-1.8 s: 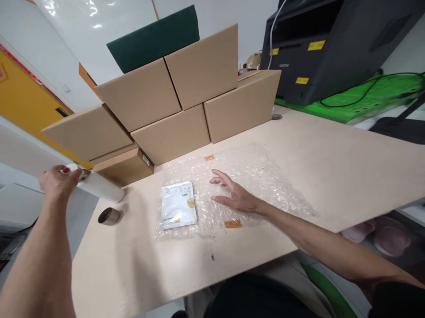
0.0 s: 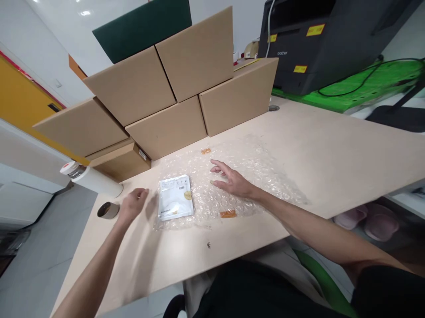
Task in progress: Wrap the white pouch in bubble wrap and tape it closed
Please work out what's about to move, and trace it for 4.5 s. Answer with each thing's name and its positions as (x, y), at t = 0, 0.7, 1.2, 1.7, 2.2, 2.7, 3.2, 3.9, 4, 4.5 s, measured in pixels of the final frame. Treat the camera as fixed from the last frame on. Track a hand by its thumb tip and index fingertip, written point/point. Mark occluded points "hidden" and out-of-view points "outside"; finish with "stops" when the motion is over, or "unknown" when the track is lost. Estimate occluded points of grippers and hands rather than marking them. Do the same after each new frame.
white pouch with yellow circles: (175, 197) (184, 209) (203, 193) (205, 195) (224, 177) (233, 164) (230, 163) (249, 190) (253, 193) (230, 199)
bubble wrap sheet with orange tape: (222, 182) (210, 183) (216, 182) (218, 181) (235, 164) (232, 158) (230, 159) (241, 184) (250, 194) (232, 202)
left hand: (150, 190)/(147, 194) (170, 191)/(175, 194) (217, 197)/(214, 193) (200, 200)/(188, 194) (216, 171)/(205, 163) (259, 170)/(255, 160) (249, 178)/(252, 169) (242, 189)/(225, 159) (242, 196)/(221, 159) (216, 185)/(214, 171)
right hand: (213, 183)/(209, 162) (182, 201)/(175, 195) (221, 194)/(212, 184) (210, 203)/(217, 201) (230, 177)/(225, 187) (266, 152)/(259, 152) (234, 158)/(245, 155) (247, 177)/(238, 171) (248, 178)/(241, 172) (228, 173)/(221, 158)

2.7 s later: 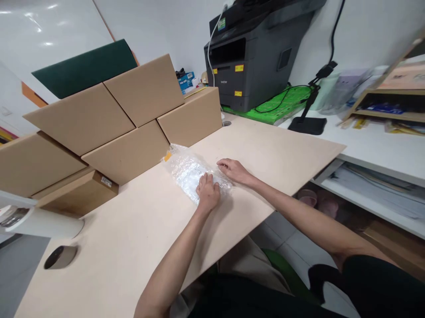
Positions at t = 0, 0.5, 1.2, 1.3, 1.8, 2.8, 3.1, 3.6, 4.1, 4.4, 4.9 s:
white pouch with yellow circles: (195, 181) (192, 180) (203, 206) (204, 209) (190, 217) (187, 201) (187, 201) (187, 201) (187, 201) (187, 201) (178, 199)
bubble wrap sheet with orange tape: (196, 175) (193, 176) (199, 200) (205, 208) (194, 218) (194, 203) (194, 203) (192, 203) (193, 204) (193, 202) (185, 197)
left hand: (217, 183)/(214, 174) (208, 192)/(211, 183) (199, 205)/(182, 179) (196, 213)/(177, 180) (173, 206)/(175, 192) (201, 223)/(206, 206) (206, 228)/(210, 210) (193, 218)/(186, 198) (193, 215)/(174, 193) (192, 217)/(172, 193) (171, 207)/(169, 193)
right hand: (219, 167)/(215, 167) (195, 175)/(205, 170) (196, 195)/(193, 189) (194, 196)/(193, 190) (183, 193)/(181, 178) (184, 183)/(181, 177) (183, 185)/(181, 176) (184, 192)/(179, 183) (183, 192)/(180, 181) (186, 183)/(185, 174) (194, 176)/(193, 170)

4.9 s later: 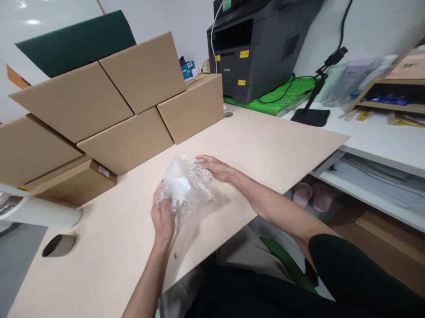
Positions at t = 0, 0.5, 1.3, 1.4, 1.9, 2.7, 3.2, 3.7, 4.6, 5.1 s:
white pouch with yellow circles: (179, 188) (174, 198) (164, 217) (153, 218) (129, 248) (129, 248) (133, 250) (141, 239) (157, 229) (173, 211)
bubble wrap sheet with orange tape: (185, 187) (166, 189) (201, 202) (198, 207) (195, 195) (193, 191) (193, 191) (193, 191) (184, 190) (197, 187)

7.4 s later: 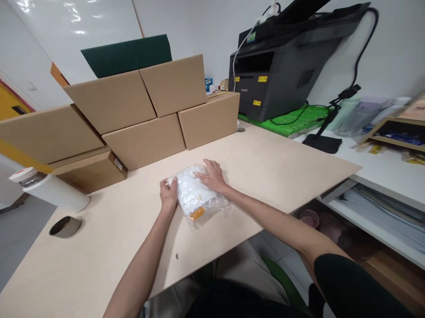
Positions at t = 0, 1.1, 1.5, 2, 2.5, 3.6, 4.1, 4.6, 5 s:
white pouch with yellow circles: (195, 189) (195, 187) (195, 187) (195, 187) (199, 185) (177, 190) (171, 198) (179, 204) (179, 204)
bubble wrap sheet with orange tape: (199, 194) (201, 198) (199, 196) (198, 196) (201, 191) (194, 185) (184, 189) (188, 191) (173, 203)
left hand: (176, 176)/(170, 177) (190, 206)/(180, 175) (191, 205)/(179, 176) (193, 205)/(178, 177) (204, 207)/(188, 177) (176, 184)/(171, 174) (162, 207)/(141, 201) (164, 233)/(162, 225) (131, 246)/(103, 248)
right hand: (194, 173)/(199, 163) (210, 202)/(194, 171) (210, 202)/(196, 171) (209, 199)/(198, 168) (208, 168)/(203, 160) (211, 160)/(211, 158) (219, 159)/(226, 145) (204, 182)/(200, 160) (214, 165)/(206, 157)

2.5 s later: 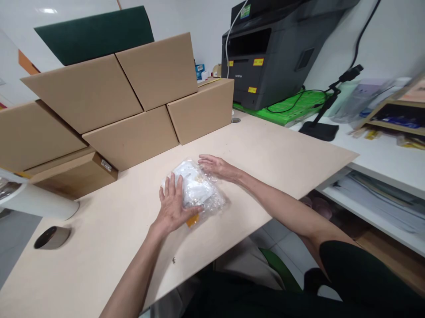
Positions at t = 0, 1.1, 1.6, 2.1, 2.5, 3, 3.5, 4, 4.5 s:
white pouch with yellow circles: (195, 185) (170, 194) (164, 202) (172, 209) (172, 209) (174, 210) (96, 241) (132, 218) (156, 216)
bubble wrap sheet with orange tape: (197, 190) (187, 185) (178, 190) (183, 192) (168, 206) (180, 201) (195, 185) (200, 180) (202, 178)
left hand: (201, 209)/(182, 177) (169, 188)/(163, 176) (155, 214)/(131, 208) (158, 240)/(156, 231) (123, 258)/(92, 263) (160, 220)/(156, 232) (81, 250)/(78, 262) (110, 232)/(107, 241) (138, 230)/(136, 242)
right hand: (203, 167)/(198, 157) (206, 159)/(205, 155) (214, 156)/(221, 140) (199, 184)/(194, 159) (208, 165)/(200, 155) (203, 182)/(195, 165) (227, 164)/(223, 162) (232, 160)/(232, 161) (235, 162)/(235, 163)

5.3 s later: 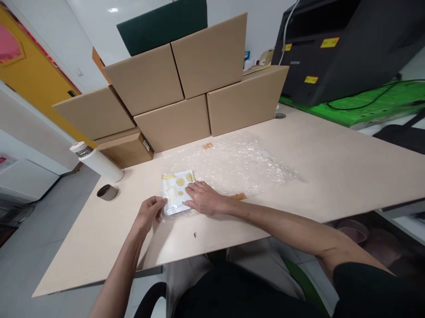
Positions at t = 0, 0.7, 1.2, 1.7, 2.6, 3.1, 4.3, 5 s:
white pouch with yellow circles: (180, 192) (210, 177) (213, 171) (252, 165) (242, 192) (219, 173) (213, 177) (215, 174)
bubble wrap sheet with orange tape: (222, 173) (229, 168) (234, 161) (253, 157) (247, 198) (221, 177) (216, 181) (220, 176)
left hand: (170, 198)/(163, 206) (231, 191)/(228, 186) (211, 173)/(200, 164) (277, 178)/(272, 168) (212, 184)/(217, 168) unknown
right hand: (184, 203)/(184, 195) (237, 177)/(229, 177) (219, 173)/(217, 177) (283, 160)/(276, 159) (258, 172)/(248, 164) (221, 161)/(226, 150) (209, 178)/(209, 161) (237, 155)/(240, 158)

